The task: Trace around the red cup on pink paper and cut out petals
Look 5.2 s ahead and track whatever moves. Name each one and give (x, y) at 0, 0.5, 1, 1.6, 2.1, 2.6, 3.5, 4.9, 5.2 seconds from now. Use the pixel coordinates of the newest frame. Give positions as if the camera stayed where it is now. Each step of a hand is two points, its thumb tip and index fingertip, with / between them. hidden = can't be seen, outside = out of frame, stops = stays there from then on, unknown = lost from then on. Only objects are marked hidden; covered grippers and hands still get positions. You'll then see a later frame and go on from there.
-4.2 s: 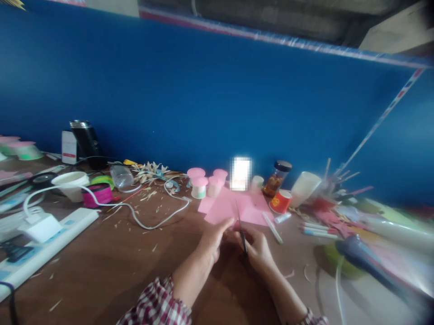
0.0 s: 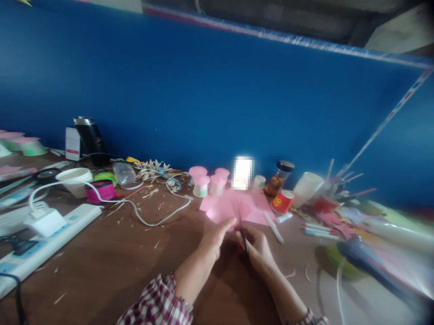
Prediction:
right hand: (236, 234)/(234, 230) (235, 236)/(233, 231) (236, 236)/(233, 231) (236, 235)/(235, 231) (237, 235)/(235, 232) (236, 235)/(235, 231) (236, 235)/(239, 238) stops

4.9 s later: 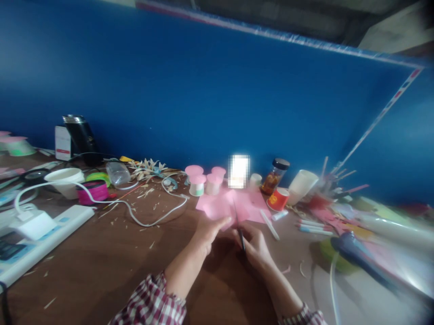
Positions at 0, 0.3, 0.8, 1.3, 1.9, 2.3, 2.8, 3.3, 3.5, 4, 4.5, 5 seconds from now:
black-handled scissors: (240, 232) (240, 231) (240, 232) (239, 228) (243, 227) (248, 224) (261, 223) (260, 221) (259, 220) (256, 220) (256, 222) (235, 227)
small pink paper piece: (222, 207) (223, 207) (224, 208) (224, 208) (228, 209) (229, 208) (236, 210) (234, 212) (235, 211) (232, 214) (233, 214) (224, 206)
left hand: (231, 216)/(225, 210) (236, 218)/(230, 214) (235, 217)/(227, 211) (237, 220)/(234, 223) (241, 225)/(239, 224) (233, 217)/(230, 217) (236, 223)/(232, 228) (240, 222)/(236, 225) (240, 222)/(235, 226) (240, 222)/(233, 219) (240, 223)/(233, 221) (229, 213)/(227, 213)
right hand: (232, 234)/(235, 237) (233, 232)/(236, 237) (233, 231)/(231, 227) (232, 229)/(230, 229) (235, 226)/(234, 227) (242, 220)/(237, 222) (253, 215)/(254, 215) (252, 216)/(255, 214) (251, 217)/(255, 213) (251, 218)/(252, 212) (249, 217)/(252, 213) (229, 234)/(228, 227)

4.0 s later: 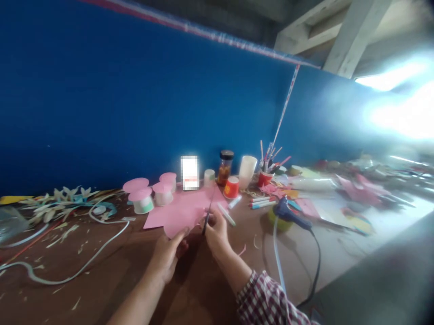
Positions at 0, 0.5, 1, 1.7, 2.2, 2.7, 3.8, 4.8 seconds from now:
black-handled scissors: (207, 218) (207, 220) (184, 235) stops
small pink paper piece: (182, 221) (184, 221) (170, 217) stops
left hand: (190, 227)/(185, 226) (191, 228)/(187, 228) (176, 222)/(176, 223) (178, 222)/(177, 225) stops
right hand: (201, 219)/(203, 211) (199, 218)/(203, 212) (178, 245)/(177, 238) (177, 244)/(178, 244) (178, 241)/(179, 244) (178, 242)/(181, 246) (179, 243)/(178, 240) (179, 244)/(177, 240)

